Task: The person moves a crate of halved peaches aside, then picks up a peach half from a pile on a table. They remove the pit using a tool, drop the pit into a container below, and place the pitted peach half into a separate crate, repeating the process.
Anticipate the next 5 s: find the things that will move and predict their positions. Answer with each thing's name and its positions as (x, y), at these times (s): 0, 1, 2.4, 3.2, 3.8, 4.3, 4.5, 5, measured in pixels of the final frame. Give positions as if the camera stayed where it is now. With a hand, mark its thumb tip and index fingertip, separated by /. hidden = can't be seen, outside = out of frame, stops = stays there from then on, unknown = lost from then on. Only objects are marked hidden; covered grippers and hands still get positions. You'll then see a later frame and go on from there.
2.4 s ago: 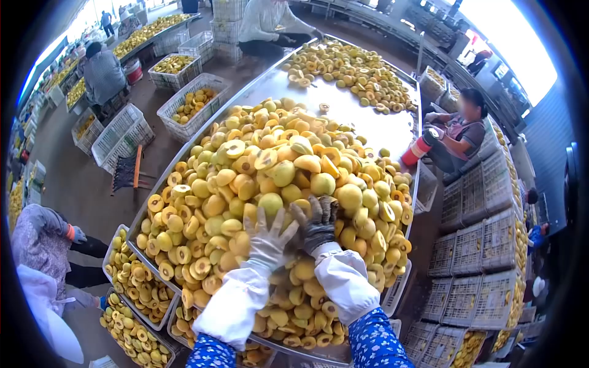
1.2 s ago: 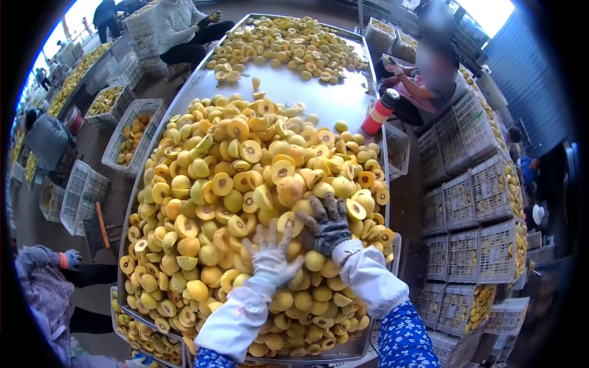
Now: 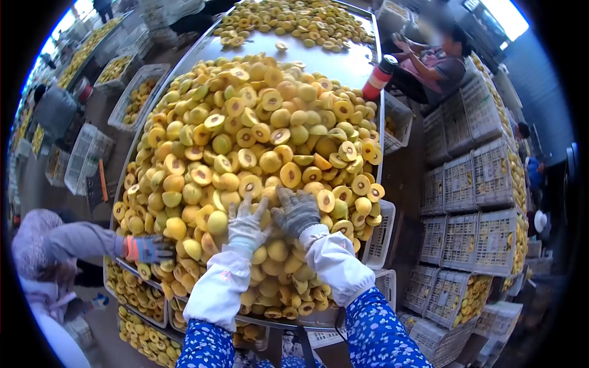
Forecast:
grey-brown plastic crate: (149, 340) (149, 340) (146, 349) (124, 316) (149, 277) (146, 268) (150, 260) (192, 196)
left hand: (272, 225)/(266, 196) outside outside outside/(155, 363) (153, 367)/(157, 354) outside/(147, 365) outside (215, 341)/(209, 346)
right hand: (276, 209)/(282, 185) outside outside outside (203, 345)/(197, 333) (211, 325)/(207, 310) (240, 309)/(241, 300) (305, 240)/(307, 229)

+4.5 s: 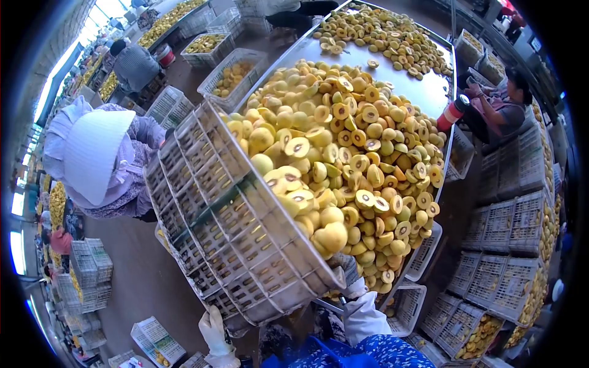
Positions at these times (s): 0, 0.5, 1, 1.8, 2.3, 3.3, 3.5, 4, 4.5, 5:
grey-brown plastic crate: (244, 216) (316, 172) (334, 191) (299, 150) (332, 126) (338, 122) (336, 123) (329, 130) (332, 134) (341, 158)
left hand: (213, 306)/(223, 309) (363, 251)/(356, 256) (418, 224)/(416, 211) (263, 195)/(244, 204) (248, 148)/(252, 153) (237, 152)/(218, 162) (259, 186)/(249, 190) (262, 192)/(266, 189) (240, 108)/(228, 116) (235, 164)/(232, 167)
right hand: (324, 267)/(324, 261) (382, 226)/(384, 220) (378, 288)/(402, 263) (382, 221)/(398, 214) (430, 148)/(434, 148) (445, 150)/(448, 145) (445, 111)/(447, 105) (433, 100)/(445, 105) (391, 131)/(420, 141) (408, 155)/(415, 149)

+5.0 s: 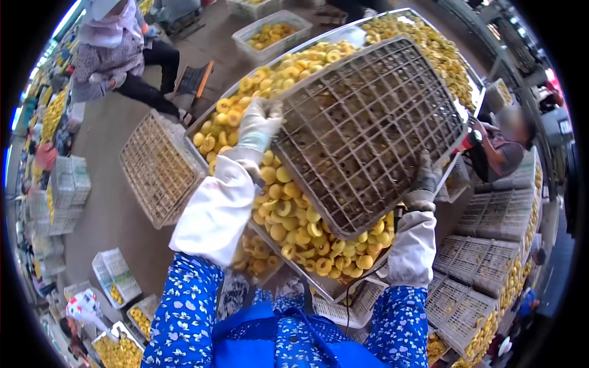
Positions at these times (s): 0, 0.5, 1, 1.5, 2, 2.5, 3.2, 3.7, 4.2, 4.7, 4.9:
grey-brown plastic crate: (366, 136) (359, 137) (356, 137) (352, 96) (364, 112) (356, 117) (343, 142) (340, 181) (209, 279) (220, 251) (226, 253)
left hand: (280, 105)/(273, 107) (275, 102)/(266, 104) (271, 89)/(262, 93) (283, 55)/(269, 65) (256, 107)/(249, 110) (246, 105)/(237, 112) (225, 143)/(223, 147) (178, 210)/(183, 207) (194, 345)/(197, 341) (219, 308)/(224, 306) (223, 295)/(230, 298)
right hand: (426, 153)/(431, 152) (436, 155)/(434, 158) (440, 138)/(442, 147) (426, 76)/(434, 90) (439, 119)/(448, 131) (439, 122)/(445, 134) (438, 150)/(441, 162) (502, 188)/(500, 176) (208, 316)/(217, 307) (225, 260)/(227, 253) (278, 313)/(279, 309)

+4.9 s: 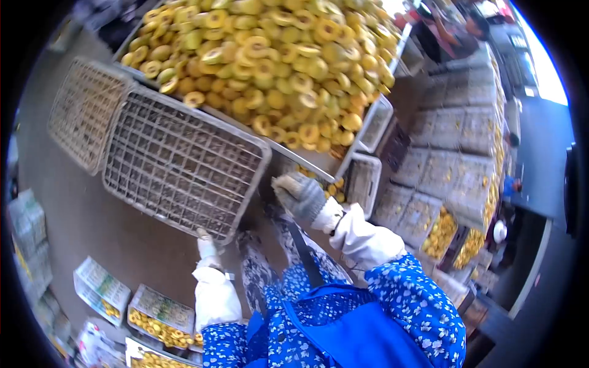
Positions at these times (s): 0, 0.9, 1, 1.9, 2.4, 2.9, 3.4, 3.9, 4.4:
left hand: (200, 225)/(210, 229) (304, 240)/(299, 248) (324, 238)/(318, 245) (407, 203)/(400, 213) (398, 212)/(397, 218) (465, 155)/(456, 164) (472, 165)/(464, 176) (468, 183)/(465, 186) (406, 132)/(403, 135)
right hand: (280, 192)/(279, 186) (394, 247)/(392, 246) (410, 236)/(408, 235) (467, 197)/(465, 195) (469, 158)/(467, 157) (470, 142)/(469, 143) (472, 142)/(472, 143) (451, 138)/(451, 139) (393, 92)/(392, 88)

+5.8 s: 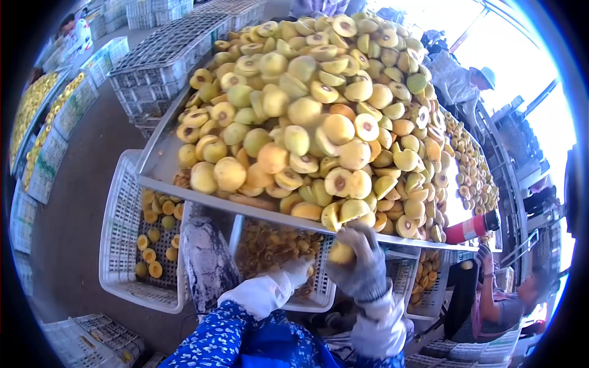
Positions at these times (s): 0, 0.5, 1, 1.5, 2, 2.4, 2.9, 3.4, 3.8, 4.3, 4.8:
yellow peach half: (341, 252) (275, 271) (239, 283) (217, 264) (224, 157) (212, 142) (274, 266) (279, 270) (283, 277) (201, 253) hidden
yellow peach half: (204, 178) (204, 178) (204, 178) (204, 178) (204, 178) (204, 178) (204, 178) (204, 178) (204, 178) (204, 178) (227, 162)
small pitting tool: hidden hidden hidden (236, 201) (368, 243) (337, 273) (292, 282) (279, 278) (290, 285) (289, 281) (277, 274)
left hand: (307, 271)/(313, 261) (275, 262)/(278, 255) (237, 276)/(249, 264) (211, 253)/(219, 239) (224, 141)/(214, 128) (206, 145)/(197, 133) (283, 267)/(279, 251) (271, 259)/(275, 257) (278, 261)/(283, 262) (192, 233)/(197, 234) (236, 185)/(238, 150)
right hand: (332, 262)/(343, 235) (242, 219)/(259, 205) (213, 221)/(238, 194) (230, 226)/(250, 210) (356, 263)/(365, 252) (339, 283)/(335, 277) (288, 291)/(298, 281) (282, 293)/(289, 280) (279, 290)/(280, 284) (298, 279)/(282, 289) (279, 278)/(275, 286)

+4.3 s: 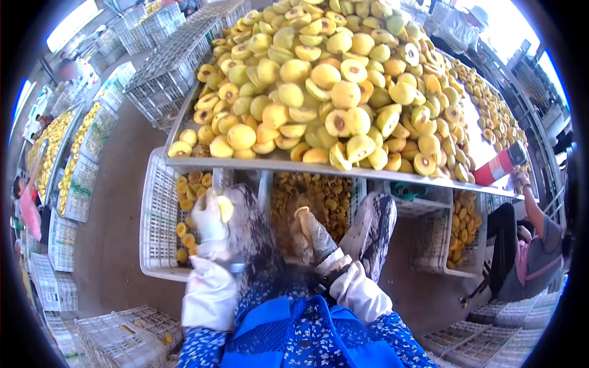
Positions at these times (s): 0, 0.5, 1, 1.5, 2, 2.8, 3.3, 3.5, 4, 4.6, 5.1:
yellow peach half: (241, 137) (242, 133) (280, 200) (287, 213) (289, 219) (286, 216) (300, 226) (299, 222) (294, 212) (216, 254) hidden
small pitting tool: (303, 219) (297, 221) (300, 216) (296, 226) (297, 230) (295, 230) (298, 240) (298, 244) (297, 236) stops
left hand: (212, 189)/(218, 192) (246, 142)/(242, 113) (269, 194)/(282, 188) (293, 214)/(286, 204) (296, 218)/(292, 210) (281, 212)/(284, 209) (295, 216)/(302, 216) (301, 220)/(304, 214) (271, 197)/(284, 199) (217, 243)/(213, 241) (199, 250)/(189, 242)
right hand: (310, 215)/(297, 230) (298, 224)/(297, 235) (298, 226)/(311, 220) (296, 231)/(306, 232) (296, 235)/(308, 234) (294, 236)/(300, 236) (299, 243)/(291, 243) (308, 237)/(296, 257) (310, 231)/(290, 243) (287, 231)/(289, 241) (292, 232)/(291, 233)

